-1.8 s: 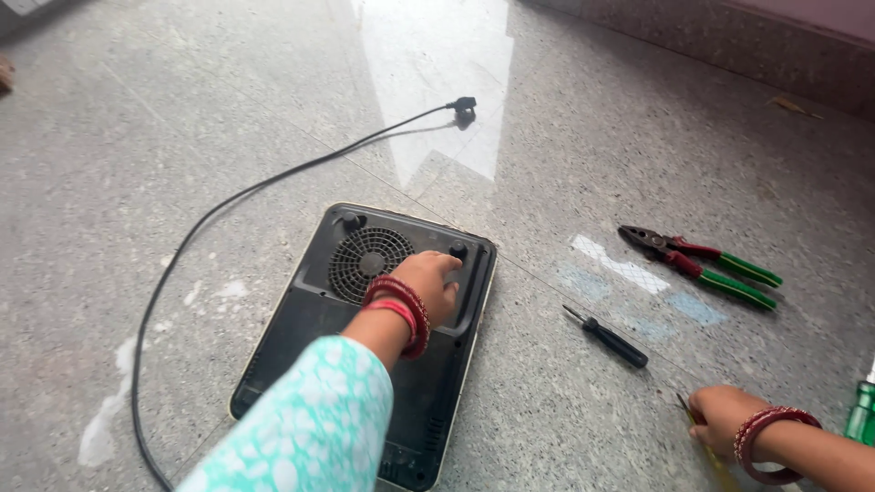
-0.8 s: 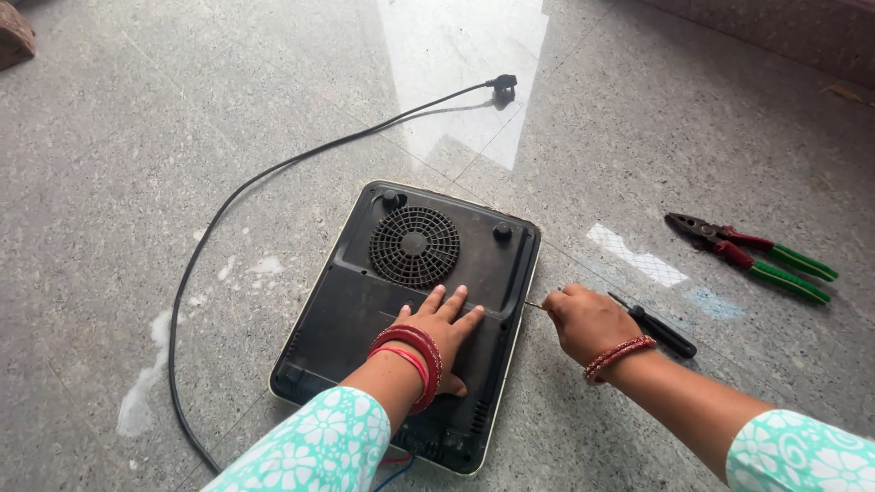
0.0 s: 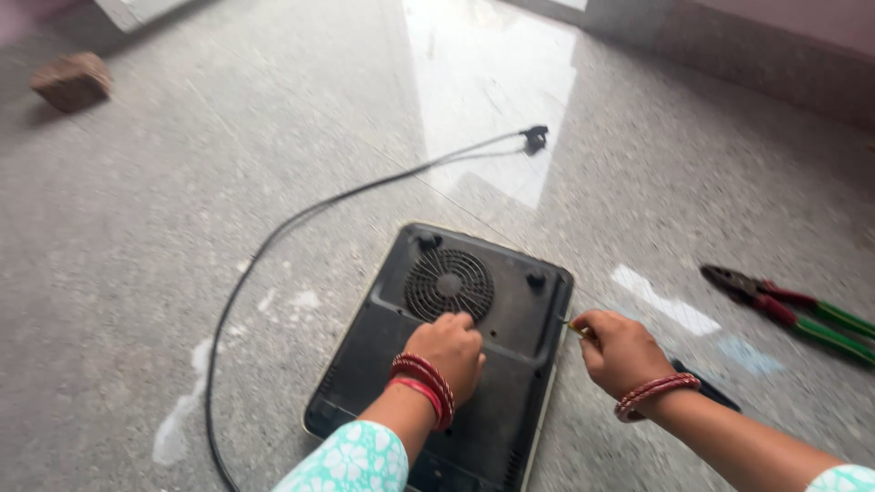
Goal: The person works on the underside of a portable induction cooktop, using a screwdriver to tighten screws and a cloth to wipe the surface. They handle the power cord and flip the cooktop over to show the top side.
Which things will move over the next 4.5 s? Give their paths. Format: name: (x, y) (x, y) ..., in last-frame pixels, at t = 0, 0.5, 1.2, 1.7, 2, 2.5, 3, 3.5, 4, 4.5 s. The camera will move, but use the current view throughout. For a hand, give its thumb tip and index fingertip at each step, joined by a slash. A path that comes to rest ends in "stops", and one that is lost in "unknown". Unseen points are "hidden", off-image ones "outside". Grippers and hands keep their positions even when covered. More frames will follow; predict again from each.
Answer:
black and yellow induction cooktop: (443, 358) (443, 358) (443, 358) (443, 358) (458, 347) (480, 277) (434, 232) (425, 243) (467, 321) (455, 332)
yellow screwdriver: (585, 332) (549, 286) (546, 261) (600, 302) (610, 324) stops
left hand: (483, 366)/(471, 355) (442, 351)/(417, 291) (417, 318)/(374, 278) (417, 311)/(367, 286) (417, 290)/(371, 293) (390, 179)/(373, 212) (309, 132)/(398, 148) (314, 146)/(390, 157) (391, 221)/(394, 220) (370, 237)/(381, 255)
right hand: (581, 338)/(575, 328) (560, 304)/(553, 282) (572, 283)/(580, 272) (569, 320)/(588, 312) (537, 340)/(557, 351) (552, 279)/(571, 253) (533, 283)/(569, 224) (523, 293)/(551, 234) (494, 393)/(465, 348) (539, 336)/(578, 286)

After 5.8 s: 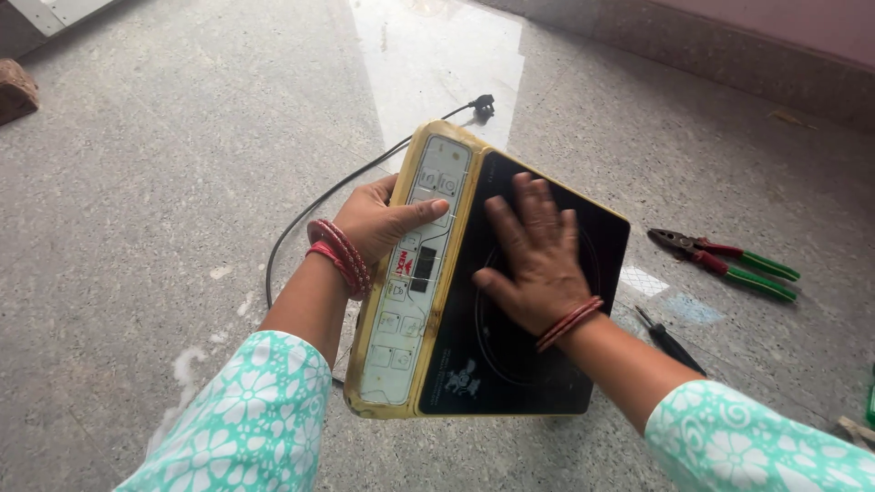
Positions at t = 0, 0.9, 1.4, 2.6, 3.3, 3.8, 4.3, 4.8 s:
black and yellow induction cooktop: (485, 280) (462, 305) (444, 268) (456, 306) (451, 298) (458, 293) stops
left hand: (443, 206)/(436, 199) (450, 194)/(450, 143) (355, 185)/(268, 140) (373, 344)/(373, 332) (384, 314)/(351, 272) (516, 218)/(503, 196) (448, 163)/(475, 184) (447, 241)/(433, 214)
right hand: (478, 279)/(497, 205) (552, 313)/(556, 301) (556, 269)/(533, 298) (530, 297)/(517, 329) (515, 294)/(543, 268) (506, 267)/(490, 267) (506, 285)/(514, 260) (634, 229)/(613, 219)

